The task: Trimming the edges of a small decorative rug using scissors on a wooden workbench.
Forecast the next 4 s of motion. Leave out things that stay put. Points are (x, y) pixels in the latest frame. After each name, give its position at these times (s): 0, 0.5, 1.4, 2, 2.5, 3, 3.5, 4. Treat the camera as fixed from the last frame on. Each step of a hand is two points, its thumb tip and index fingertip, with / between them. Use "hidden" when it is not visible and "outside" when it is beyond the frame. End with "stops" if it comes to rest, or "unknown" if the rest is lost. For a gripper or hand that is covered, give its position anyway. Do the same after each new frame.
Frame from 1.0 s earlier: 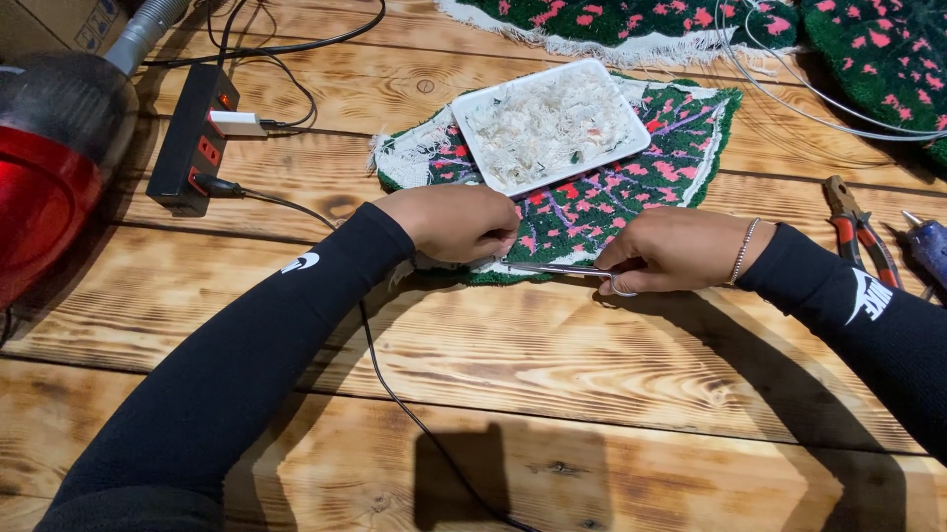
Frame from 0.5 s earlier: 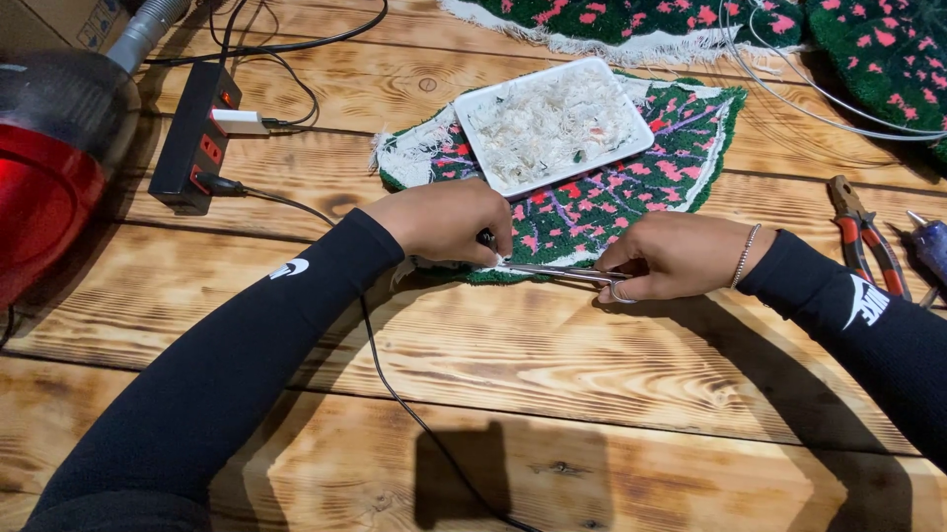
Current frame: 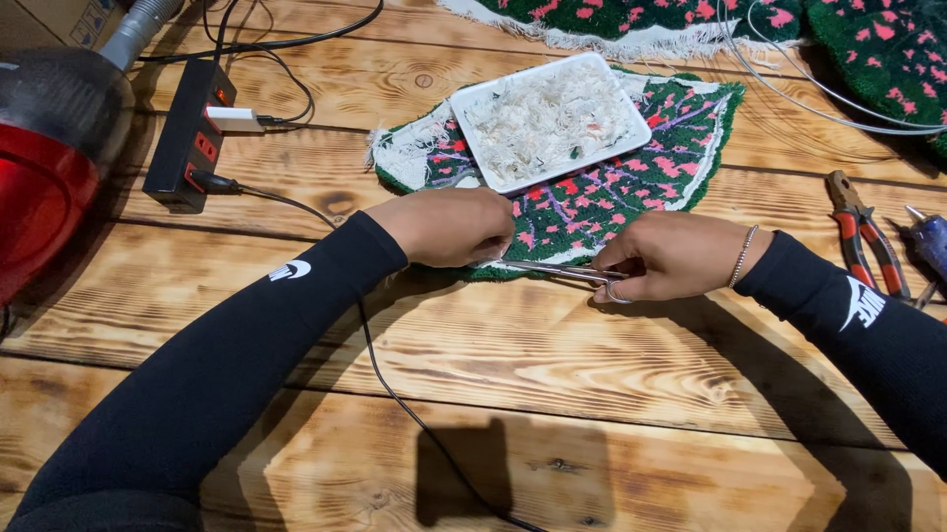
white thread scrap: hidden hidden (489, 256) (495, 253) (494, 242) (521, 105) (507, 79) hidden
left hand: (496, 254)/(487, 252) (495, 254)/(485, 250) (485, 261)/(497, 247) (492, 259)/(487, 252) (493, 245)/(494, 238) (527, 114)/(519, 114) (527, 83)/(523, 78) (472, 252)/(483, 239)

